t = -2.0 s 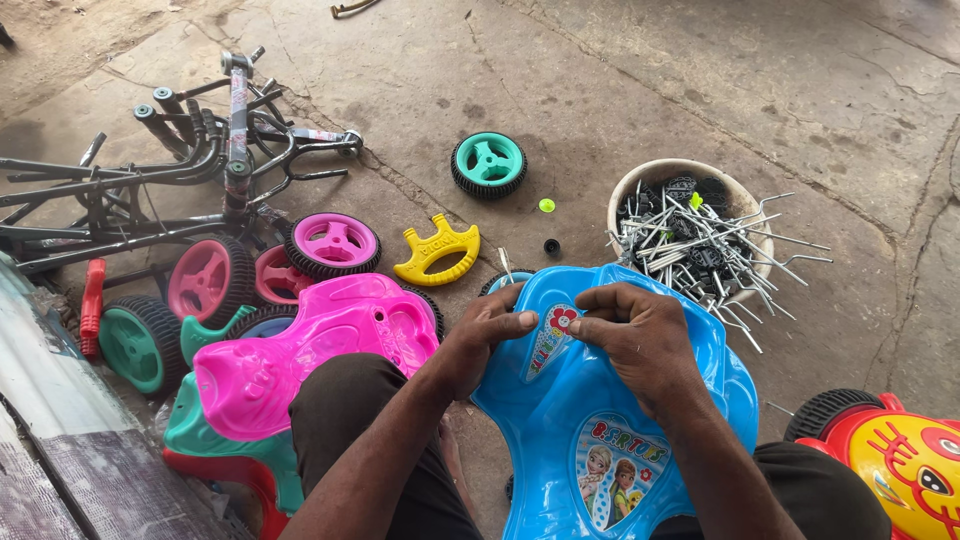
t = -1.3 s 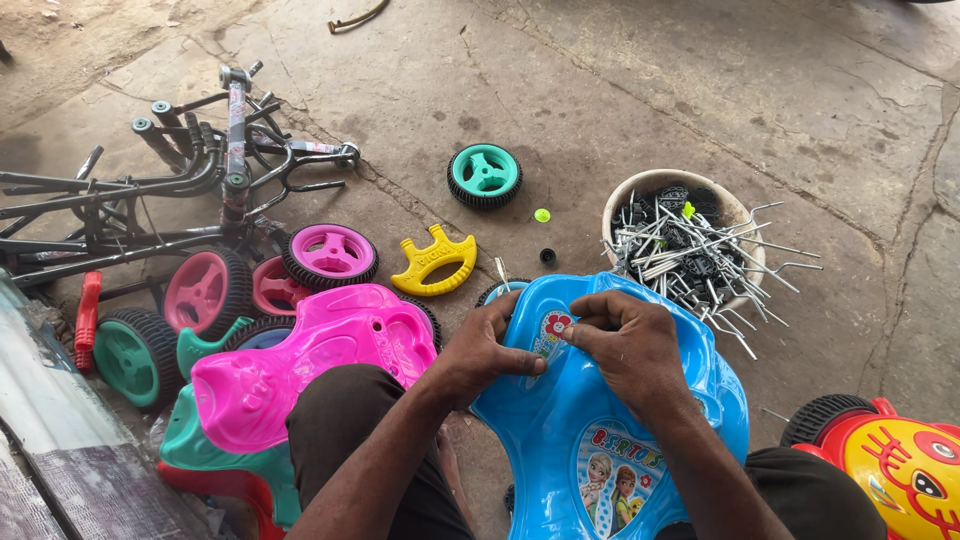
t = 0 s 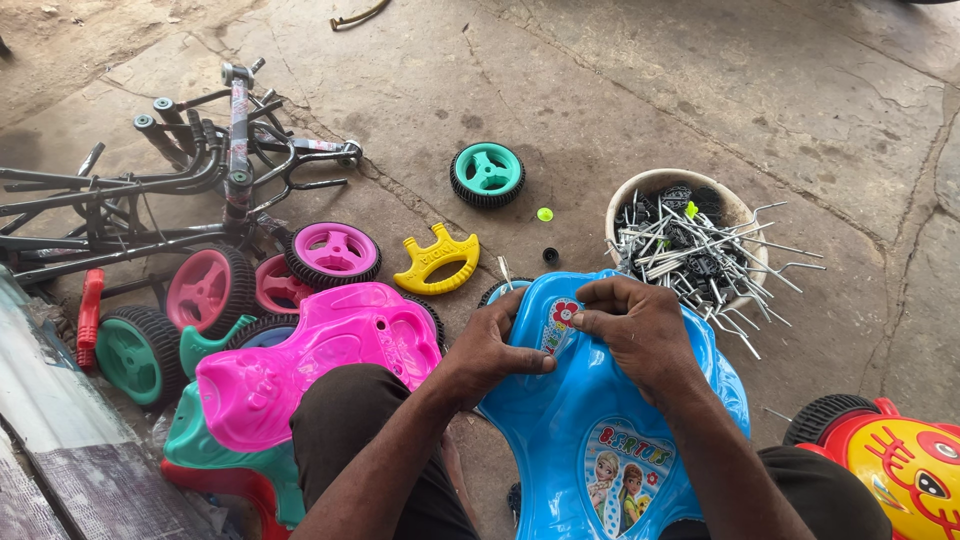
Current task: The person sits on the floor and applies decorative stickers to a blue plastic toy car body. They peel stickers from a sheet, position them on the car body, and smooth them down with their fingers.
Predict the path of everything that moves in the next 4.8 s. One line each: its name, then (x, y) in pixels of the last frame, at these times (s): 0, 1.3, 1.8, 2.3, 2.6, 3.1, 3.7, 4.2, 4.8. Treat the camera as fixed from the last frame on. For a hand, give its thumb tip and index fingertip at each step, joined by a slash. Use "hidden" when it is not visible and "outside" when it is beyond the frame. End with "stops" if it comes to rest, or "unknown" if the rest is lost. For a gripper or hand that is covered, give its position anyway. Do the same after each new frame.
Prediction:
blue plastic toy car body: (607, 413) (606, 413) (616, 413) (615, 408) (623, 416) (635, 422) (634, 420) (612, 412) (494, 355)
small flower sticker: (557, 327) (550, 329) (551, 333) (552, 330) (544, 353) (560, 344) (558, 340) (536, 333) (437, 303)
left hand: (554, 367)/(546, 296) (555, 368)/(547, 296) (550, 374)/(547, 297) (552, 346)/(553, 300) (570, 327)/(554, 295) (545, 407)/(532, 294) (543, 394)/(532, 297) (556, 316)/(542, 275) (434, 267)/(422, 250)
right hand: (575, 319)/(577, 295) (566, 319)/(572, 295) (574, 299)/(594, 261) (579, 296)/(575, 266) (574, 303)/(576, 279) (591, 306)/(598, 279) (592, 306)/(597, 281) (568, 285)/(571, 264) (615, 342)/(628, 348)

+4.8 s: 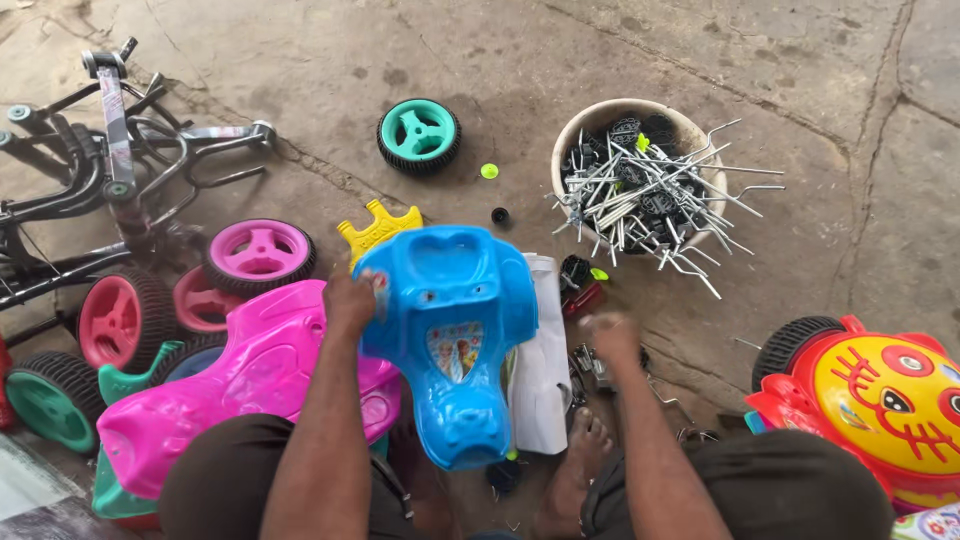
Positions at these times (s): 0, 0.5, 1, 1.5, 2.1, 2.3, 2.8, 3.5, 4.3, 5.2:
blue plastic toy car body: (453, 333) (415, 274) stops
colorful sticker sheet: (538, 357) (558, 350) (581, 300) (506, 299) (520, 323) (504, 334) (490, 328) (476, 279) (597, 236) (468, 350)
left hand: (369, 253)/(355, 236) (357, 213)/(349, 197) (539, 309)/(534, 276) (487, 283)/(501, 276) (469, 295)/(486, 294) (461, 309)/(469, 305) (450, 277)/(471, 283) (365, 244)/(383, 247) (494, 356)/(510, 352) (442, 284)/(470, 259)
right hand: (576, 300)/(590, 302) (553, 334)/(566, 326) (605, 296)/(612, 294) (564, 311)/(564, 294) (461, 376)/(462, 338) (457, 376)/(454, 345) (521, 310)/(522, 293) (563, 277)/(541, 256) (624, 252)/(600, 224) (516, 312)/(508, 273)

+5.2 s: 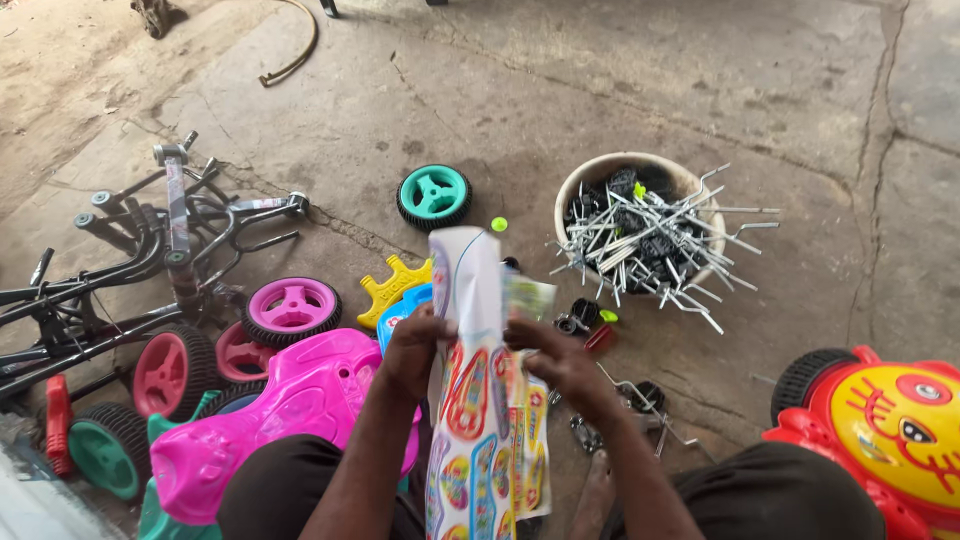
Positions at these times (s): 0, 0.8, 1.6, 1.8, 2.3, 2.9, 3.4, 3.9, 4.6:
colorful sticker sheet: (480, 390) (563, 360) (488, 340) (487, 360) (480, 336) (501, 375) (486, 381) stops
left hand: (453, 328)/(479, 304) (537, 404)/(533, 350) (497, 343)/(505, 313) (504, 344)/(513, 315) (491, 337)/(503, 311) (490, 353)/(503, 331) (494, 362)/(508, 341) (495, 369)/(510, 348) (476, 371)/(491, 352)
right hand: (523, 352)/(516, 316) (628, 292)/(636, 287) (486, 358)/(523, 306) (494, 366)/(528, 311) (467, 394)/(491, 319) (503, 344)/(529, 318) (519, 339)/(530, 315) (515, 341)/(520, 320) (526, 345)/(533, 319)

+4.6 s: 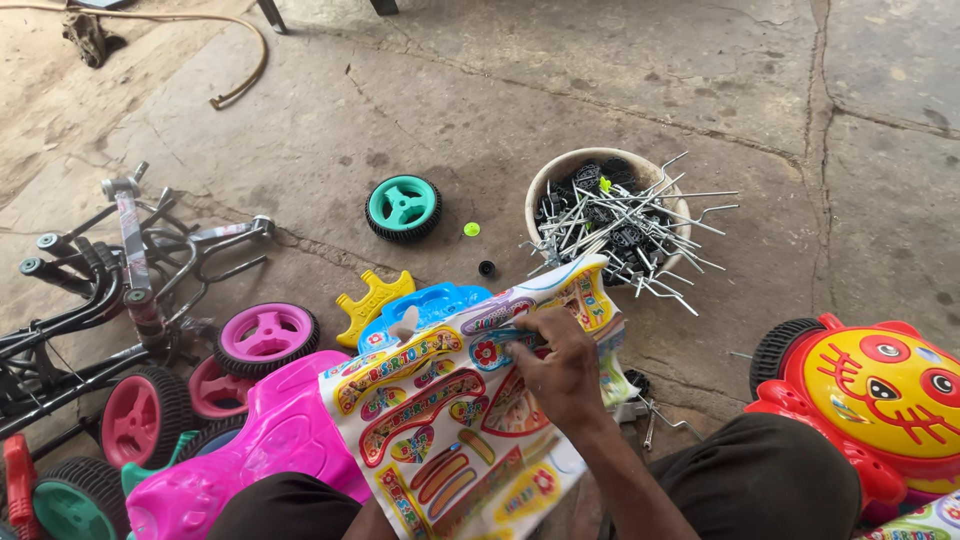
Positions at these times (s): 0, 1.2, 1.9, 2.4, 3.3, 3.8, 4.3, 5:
blue plastic toy car body: (420, 309) (420, 309) (420, 309) (420, 309) (420, 309) (420, 309) (420, 309) (450, 349)
colorful sticker sheet: (473, 393) (462, 403) (458, 400) (456, 399) (457, 387) (547, 406) (575, 398) (539, 381)
small flower sticker: (498, 351) (503, 353) (498, 352) (501, 357) (570, 306) (631, 313) (452, 348) (497, 314)
left hand: (463, 379)/(476, 358) (464, 376)/(477, 356) (454, 351)/(469, 332) (464, 358)/(481, 340) (451, 345)/(468, 328) (575, 382)/(590, 365) (625, 486)/(637, 473) (487, 333)/(456, 290)
right hand: (510, 348)/(514, 321) (511, 354)/(502, 340) (512, 352)/(514, 344) (504, 354)/(499, 345) (605, 311)/(607, 297) (667, 292)/(674, 280) (468, 323)/(463, 318) (490, 298)/(490, 288)

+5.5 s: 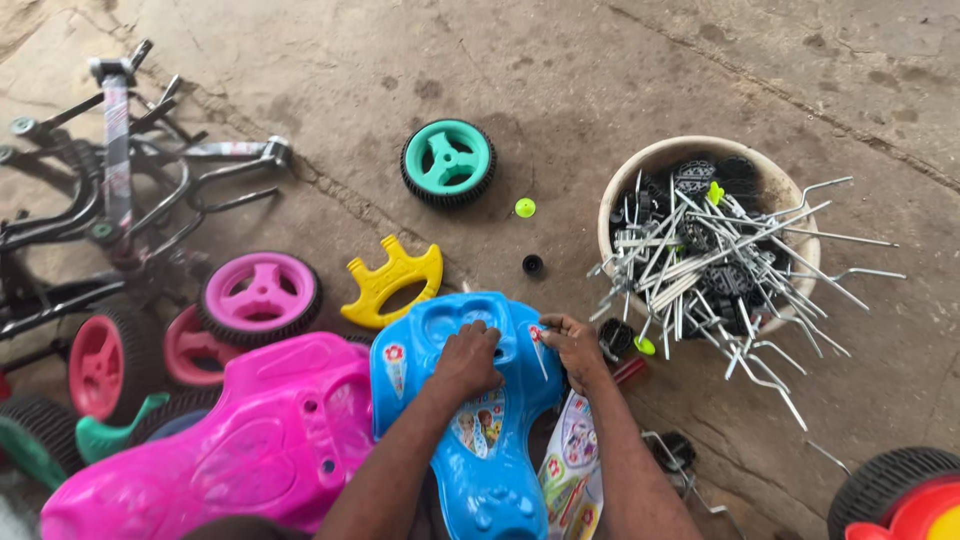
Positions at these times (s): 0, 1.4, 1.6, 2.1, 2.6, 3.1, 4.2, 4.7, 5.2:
blue plastic toy car body: (473, 405) (468, 431) stops
small flower sticker: (537, 347) (537, 374) (537, 374) (534, 369) (534, 369) (533, 365) (540, 376) stops
left hand: (510, 375)/(509, 330) (509, 393)/(533, 361) (511, 389)/(534, 359) (514, 388)/(532, 361) (515, 388)/(530, 362) (518, 392)/(532, 365) (511, 380)/(531, 330) stops
right hand: (532, 326)/(528, 309) (532, 348)/(542, 332) (532, 348)/(542, 331) (534, 346)/(543, 330) (531, 345)/(540, 325) (534, 347)/(539, 323) (518, 388)/(545, 349) (516, 365)/(557, 345) (526, 341)/(536, 348)

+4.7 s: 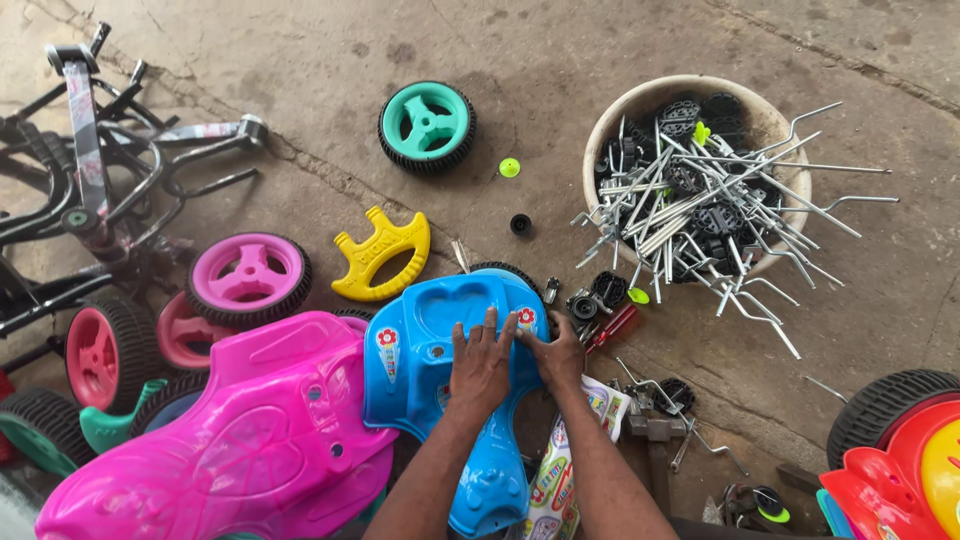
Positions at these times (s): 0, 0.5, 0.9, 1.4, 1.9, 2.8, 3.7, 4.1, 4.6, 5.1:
colorful sticker sheet: (561, 465) (561, 465) (561, 465) (566, 504) outside (523, 354) (185, 279) (180, 287) (141, 258) (112, 219)
left hand: (507, 338)/(523, 288) (507, 343)/(523, 292) (505, 342)/(520, 292) (520, 328)/(523, 265) (507, 326)/(495, 261) (496, 277)/(474, 277) (300, 224)/(288, 213) (297, 225)/(284, 213) (275, 227)/(263, 213) (283, 236)/(264, 223)
right hand: (513, 327)/(553, 305) (521, 303)/(532, 310) (526, 322)/(531, 304) (548, 349)/(572, 319) (588, 424)/(572, 373) (744, 251)/(780, 206) outside/(825, 231) (936, 260)/(839, 246) (847, 269)/(799, 260) (680, 287)/(672, 268)

